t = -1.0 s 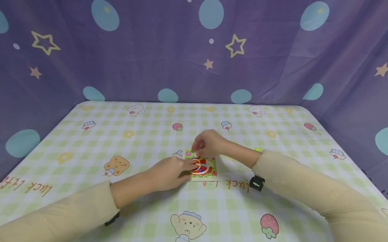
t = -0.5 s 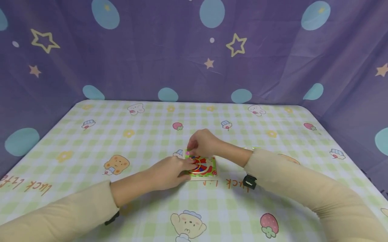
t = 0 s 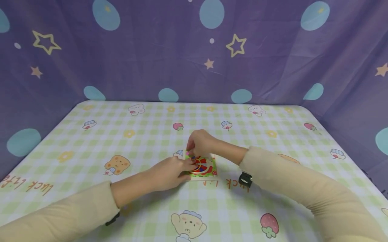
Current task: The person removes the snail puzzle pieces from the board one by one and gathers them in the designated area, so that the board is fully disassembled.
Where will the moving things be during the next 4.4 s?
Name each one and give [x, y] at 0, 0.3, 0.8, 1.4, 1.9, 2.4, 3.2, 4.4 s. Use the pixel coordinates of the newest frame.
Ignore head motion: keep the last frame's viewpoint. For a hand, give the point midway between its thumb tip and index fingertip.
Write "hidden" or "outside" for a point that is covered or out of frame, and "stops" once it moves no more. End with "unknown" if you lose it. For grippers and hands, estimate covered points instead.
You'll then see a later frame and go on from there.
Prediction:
green corner puzzle piece with pink flower: [190, 155] [190, 155] [189, 154] [189, 152] [191, 152] [200, 150] [221, 150] [228, 151]
right hand: [184, 153] [184, 153] [183, 152] [183, 151] [186, 149] [195, 147] [215, 146] [224, 148]

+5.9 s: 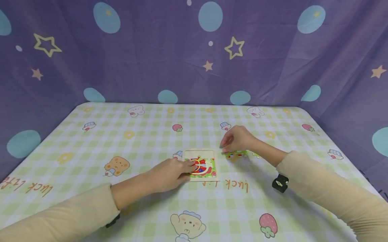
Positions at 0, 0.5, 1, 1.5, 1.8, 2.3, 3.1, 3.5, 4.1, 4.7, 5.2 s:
left hand: [190, 173] [190, 173] [190, 174] [194, 174] [199, 180] [200, 181] [201, 181] [200, 181] [200, 184] unknown
right hand: [218, 149] [207, 158] [203, 162] [204, 162] [204, 162] [204, 162] [204, 162] [204, 161] [204, 162] [204, 161] [207, 161]

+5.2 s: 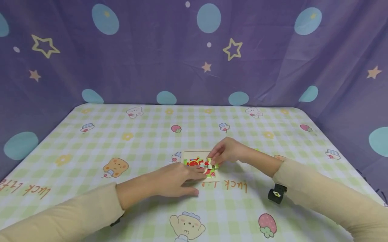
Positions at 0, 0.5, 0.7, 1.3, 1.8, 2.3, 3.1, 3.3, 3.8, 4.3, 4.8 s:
red and green edge puzzle piece: [212, 163] [221, 162] [228, 162] [250, 165] [259, 165] stops
right hand: [206, 161] [216, 160] [224, 159] [244, 162] [254, 163] [255, 163] [244, 150] [237, 150] [213, 151] [198, 158] [196, 162]

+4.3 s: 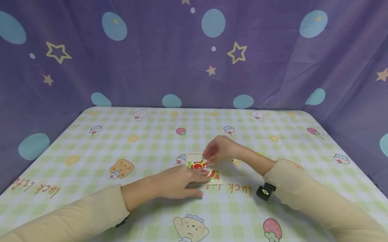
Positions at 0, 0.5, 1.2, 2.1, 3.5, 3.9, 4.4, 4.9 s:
red snail-shell center puzzle piece: [203, 165] [203, 165] [204, 165] [203, 165] [217, 160] [229, 163] [247, 168] [249, 168]
right hand: [202, 161] [200, 164] [200, 164] [197, 162] [212, 157] [223, 160] [240, 165] [243, 164]

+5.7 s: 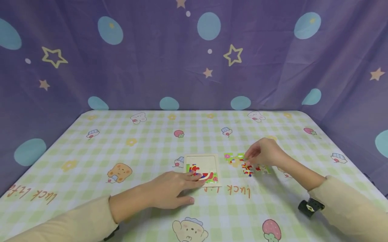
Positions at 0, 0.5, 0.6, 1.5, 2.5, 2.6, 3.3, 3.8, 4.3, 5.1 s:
right hand: [242, 162] [225, 157] [220, 158] [191, 166] [187, 167] stops

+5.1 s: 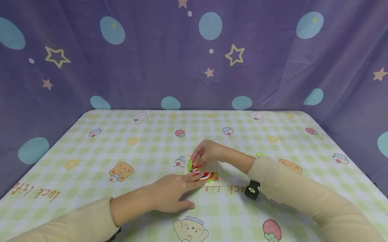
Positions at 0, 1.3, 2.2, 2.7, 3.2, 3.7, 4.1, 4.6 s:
green-edged puzzle piece with red shell: [193, 166] [234, 169] stops
right hand: [189, 164] [230, 168] [232, 167] [222, 166] [206, 172] [206, 172] [206, 172] [205, 175]

